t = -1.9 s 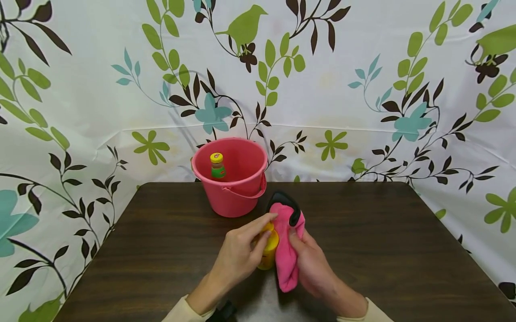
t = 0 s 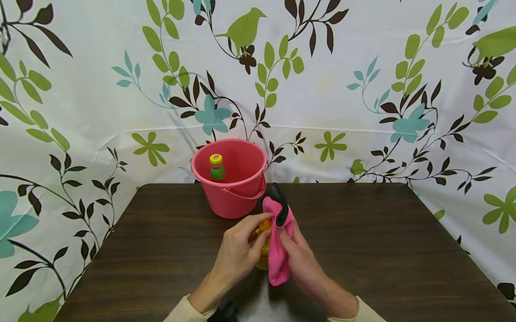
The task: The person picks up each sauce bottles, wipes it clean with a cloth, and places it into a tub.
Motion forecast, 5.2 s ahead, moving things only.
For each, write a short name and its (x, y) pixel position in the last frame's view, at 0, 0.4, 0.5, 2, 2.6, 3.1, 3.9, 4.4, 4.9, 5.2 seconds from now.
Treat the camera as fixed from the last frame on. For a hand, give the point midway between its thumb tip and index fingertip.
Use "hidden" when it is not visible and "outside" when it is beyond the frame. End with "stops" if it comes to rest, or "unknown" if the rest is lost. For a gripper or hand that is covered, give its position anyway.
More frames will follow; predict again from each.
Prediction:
pink cloth with black backing: (278, 234) (277, 237) (277, 238) (282, 255) (283, 254) (283, 241) (290, 222) (293, 235) (282, 239) (279, 236)
right hand: (267, 213) (264, 220) (264, 221) (267, 243) (267, 240) (271, 227) (287, 211) (285, 219) (269, 220) (264, 221)

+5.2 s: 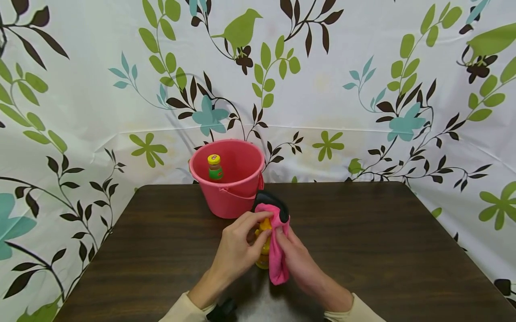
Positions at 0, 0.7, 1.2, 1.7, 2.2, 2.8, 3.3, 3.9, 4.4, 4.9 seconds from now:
pink cloth with black backing: (277, 235) (280, 241) (282, 246) (281, 252) (282, 251) (283, 238) (287, 218) (297, 219) (277, 231) (276, 231)
right hand: (262, 220) (264, 226) (268, 232) (268, 235) (267, 235) (270, 221) (282, 207) (293, 207) (267, 222) (263, 224)

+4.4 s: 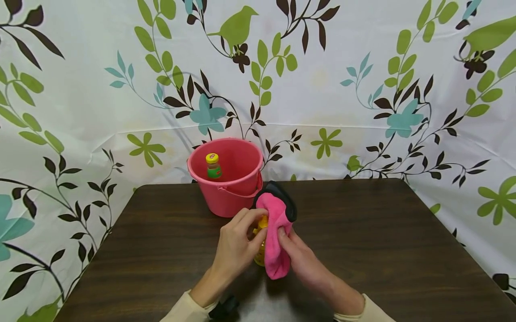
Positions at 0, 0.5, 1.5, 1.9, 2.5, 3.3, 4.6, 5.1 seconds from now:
pink cloth with black backing: (275, 229) (275, 229) (281, 242) (281, 244) (281, 246) (281, 235) (286, 215) (282, 232)
right hand: (265, 220) (261, 222) (267, 236) (267, 243) (268, 243) (266, 230) (281, 208) (271, 227)

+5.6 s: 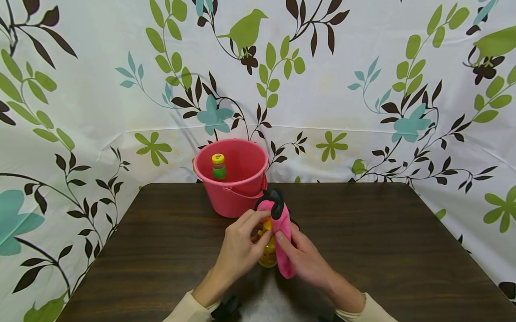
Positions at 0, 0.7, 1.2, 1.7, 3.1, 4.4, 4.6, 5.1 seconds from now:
pink cloth with black backing: (281, 233) (282, 237) (285, 245) (287, 247) (291, 230) (298, 233) (298, 233) (283, 236)
right hand: (265, 230) (267, 228) (273, 246) (275, 249) (282, 225) (294, 227) (293, 228) (269, 231)

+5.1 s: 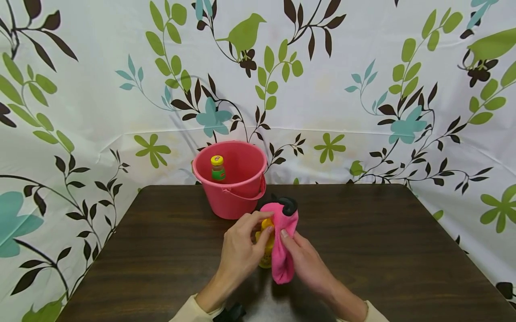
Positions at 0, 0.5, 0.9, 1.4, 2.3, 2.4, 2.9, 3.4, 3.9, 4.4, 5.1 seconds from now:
pink cloth with black backing: (281, 237) (278, 231) (280, 232) (284, 241) (284, 246) (284, 244) (284, 231) (287, 223) (292, 223) (293, 230) (279, 233)
right hand: (268, 232) (263, 225) (264, 225) (268, 230) (267, 237) (267, 232) (272, 221) (280, 211) (288, 212) (286, 221) (265, 225)

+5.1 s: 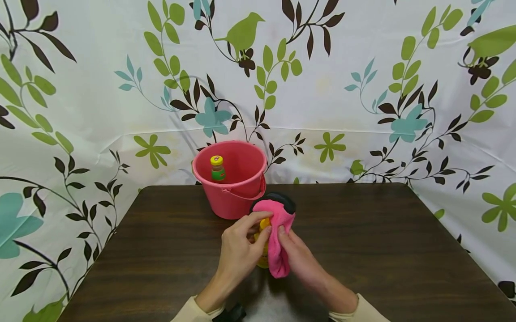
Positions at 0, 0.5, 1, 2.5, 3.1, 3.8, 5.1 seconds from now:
pink cloth with black backing: (278, 233) (281, 240) (283, 247) (287, 222) (293, 214) (289, 231) (282, 241)
right hand: (264, 225) (267, 231) (270, 244) (278, 212) (292, 206) (277, 225) (268, 233)

